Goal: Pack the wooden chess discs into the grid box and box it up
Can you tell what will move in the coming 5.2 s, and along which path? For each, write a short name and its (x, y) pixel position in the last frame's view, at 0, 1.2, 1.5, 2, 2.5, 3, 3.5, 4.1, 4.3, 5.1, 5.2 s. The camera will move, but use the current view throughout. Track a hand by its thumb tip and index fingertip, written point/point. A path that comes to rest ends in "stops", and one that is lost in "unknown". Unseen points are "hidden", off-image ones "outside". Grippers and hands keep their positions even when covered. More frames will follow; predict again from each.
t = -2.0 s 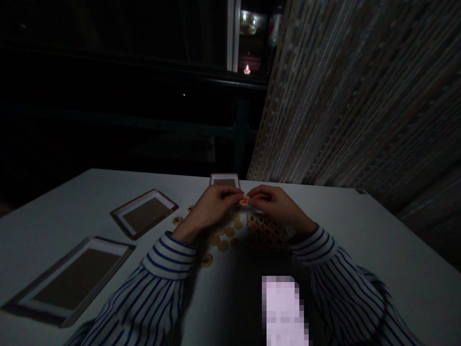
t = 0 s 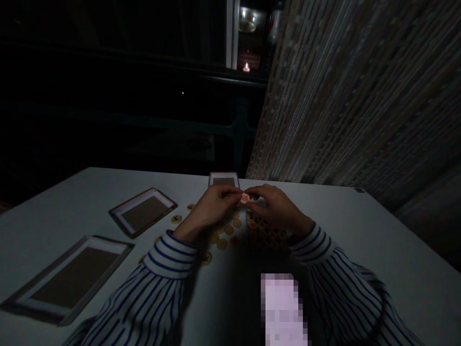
wooden chess disc with red character: (245, 198) (255, 213) (254, 215) (253, 215) stops
left hand: (244, 195)/(246, 196) (241, 201)/(244, 202) (241, 202)/(243, 202) (240, 202)/(242, 201) (239, 201)/(243, 201) (239, 201)/(243, 200) (240, 201)/(242, 200) (239, 201)/(242, 199) (239, 200)/(241, 198) (232, 195)/(234, 193) (232, 195)/(234, 193)
right hand: (246, 206)/(242, 196) (257, 216)/(255, 213) (257, 217)/(255, 214) (256, 216)/(255, 215) (256, 216)/(253, 215) (257, 216)/(254, 216) (257, 216)/(253, 216) (256, 216)/(254, 217) (258, 214)/(255, 213) (263, 202)/(259, 200) (263, 201)/(259, 200)

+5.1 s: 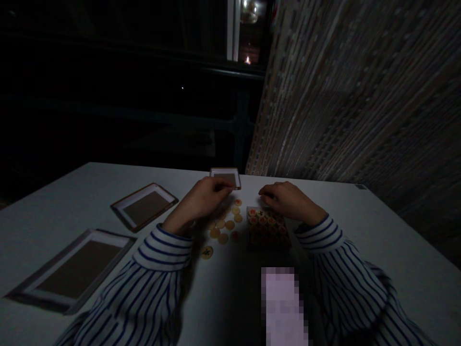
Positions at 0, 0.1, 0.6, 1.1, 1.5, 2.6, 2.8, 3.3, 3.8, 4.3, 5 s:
wooden chess disc with red character: hidden hidden hidden (224, 197) (224, 197) (224, 196) (225, 196) (224, 195) (226, 192) (232, 193) (238, 195)
left hand: (233, 189)/(235, 188) (233, 189)/(234, 188) (230, 187)/(231, 188) (222, 187)/(224, 184) (213, 189)/(216, 187) (211, 195)/(217, 192) (211, 195)/(218, 191) (211, 194)/(217, 191) (218, 189)/(223, 187) (229, 189)/(232, 191) (238, 194)/(240, 195)
right hand: (264, 197)/(260, 195) (264, 196)/(260, 195) (263, 196)/(258, 195) (262, 196)/(257, 195) (258, 191)/(253, 189) (225, 200)/(229, 198) (225, 200)/(229, 198) (226, 199)/(228, 195) (229, 195)/(230, 192) (234, 197)/(232, 191) (239, 200)/(236, 194)

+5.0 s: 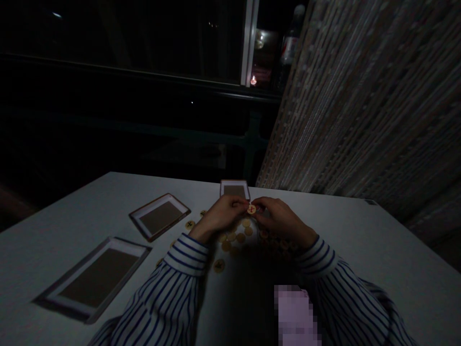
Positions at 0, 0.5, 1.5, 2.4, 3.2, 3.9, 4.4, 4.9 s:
wooden chess disc with red character: (251, 209) (255, 211) (261, 213) (265, 212) (272, 213) (273, 217) (274, 221) (275, 223)
left hand: (251, 207)/(252, 209) (257, 213)/(256, 212) (259, 211)/(260, 214) (263, 210)/(263, 211) (262, 212)/(262, 213) (258, 212)/(259, 213) stops
right hand: (252, 213)/(248, 207) (257, 217)/(252, 208) (263, 219)/(257, 211) (267, 217)/(261, 209) (274, 218)/(269, 212) (276, 220)/(272, 215) (276, 225)/(274, 221) (280, 227)/(275, 224)

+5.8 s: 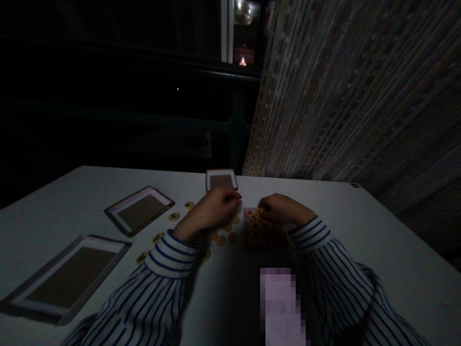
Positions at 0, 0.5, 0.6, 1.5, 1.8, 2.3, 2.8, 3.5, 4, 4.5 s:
left hand: (241, 200)/(243, 202) (240, 200)/(243, 202) (241, 200)/(242, 202) (240, 200)/(242, 201) (240, 200)/(242, 201) (240, 200)/(242, 201) (240, 201)/(242, 202) (239, 200)/(242, 202) (234, 195)/(235, 195) (228, 191)/(230, 191)
right hand: (264, 213)/(260, 211) (264, 213)/(261, 212) (265, 213)/(260, 211) (264, 213)/(260, 214) (264, 213)/(260, 215) (266, 213)/(260, 214) (266, 213)/(260, 215) (266, 212)/(259, 213) (265, 201)/(261, 202) (262, 200)/(258, 201)

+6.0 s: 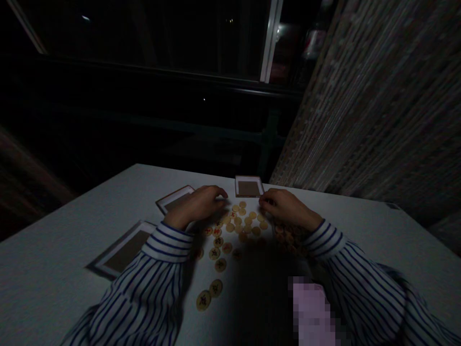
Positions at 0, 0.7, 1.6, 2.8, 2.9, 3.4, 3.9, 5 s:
wooden chess disc with red character: hidden hidden hidden hidden (235, 208) (241, 204) (248, 205) (260, 212)
left hand: (226, 202)/(227, 199) (230, 213)/(231, 208) (233, 213)/(230, 212) (235, 212)/(231, 211) (236, 209)/(232, 209) (242, 207)/(240, 203) (249, 210)/(249, 202) (261, 217)/(261, 208)
right hand: (263, 203)/(260, 205) (246, 210)/(247, 213) (248, 211)/(248, 214) (251, 207)/(251, 211) (253, 207)/(252, 210) (263, 202)/(260, 205) (276, 205)/(270, 208) (294, 207)/(287, 208)

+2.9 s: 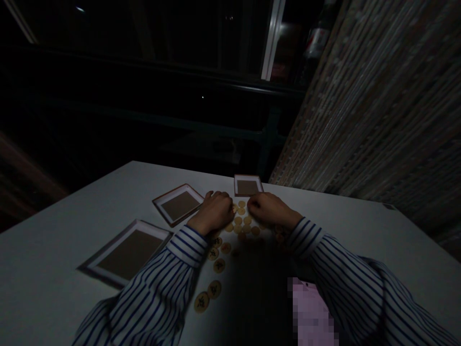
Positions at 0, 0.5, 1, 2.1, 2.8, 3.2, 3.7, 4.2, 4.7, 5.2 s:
wooden chess disc with red character: (233, 208) (240, 204) (248, 205) (260, 212) (285, 210) (294, 208) (299, 204) (299, 202) stops
left hand: (235, 209)/(230, 209) (241, 207)/(239, 202) (249, 210)/(249, 202) (261, 217)/(261, 209) (287, 218)/(284, 208) (296, 213)/(292, 204) (301, 209)/(297, 201) (301, 208)/(299, 199) (298, 200)/(299, 201) (294, 198)/(295, 198)
right hand: (252, 207)/(251, 210) (262, 202)/(259, 205) (276, 205)/(270, 208) (295, 207)/(287, 209) (306, 203)/(296, 204) (310, 203)/(301, 203) (308, 202)/(301, 202) (306, 202)/(300, 201) (305, 201)/(297, 200) (301, 206)/(294, 199)

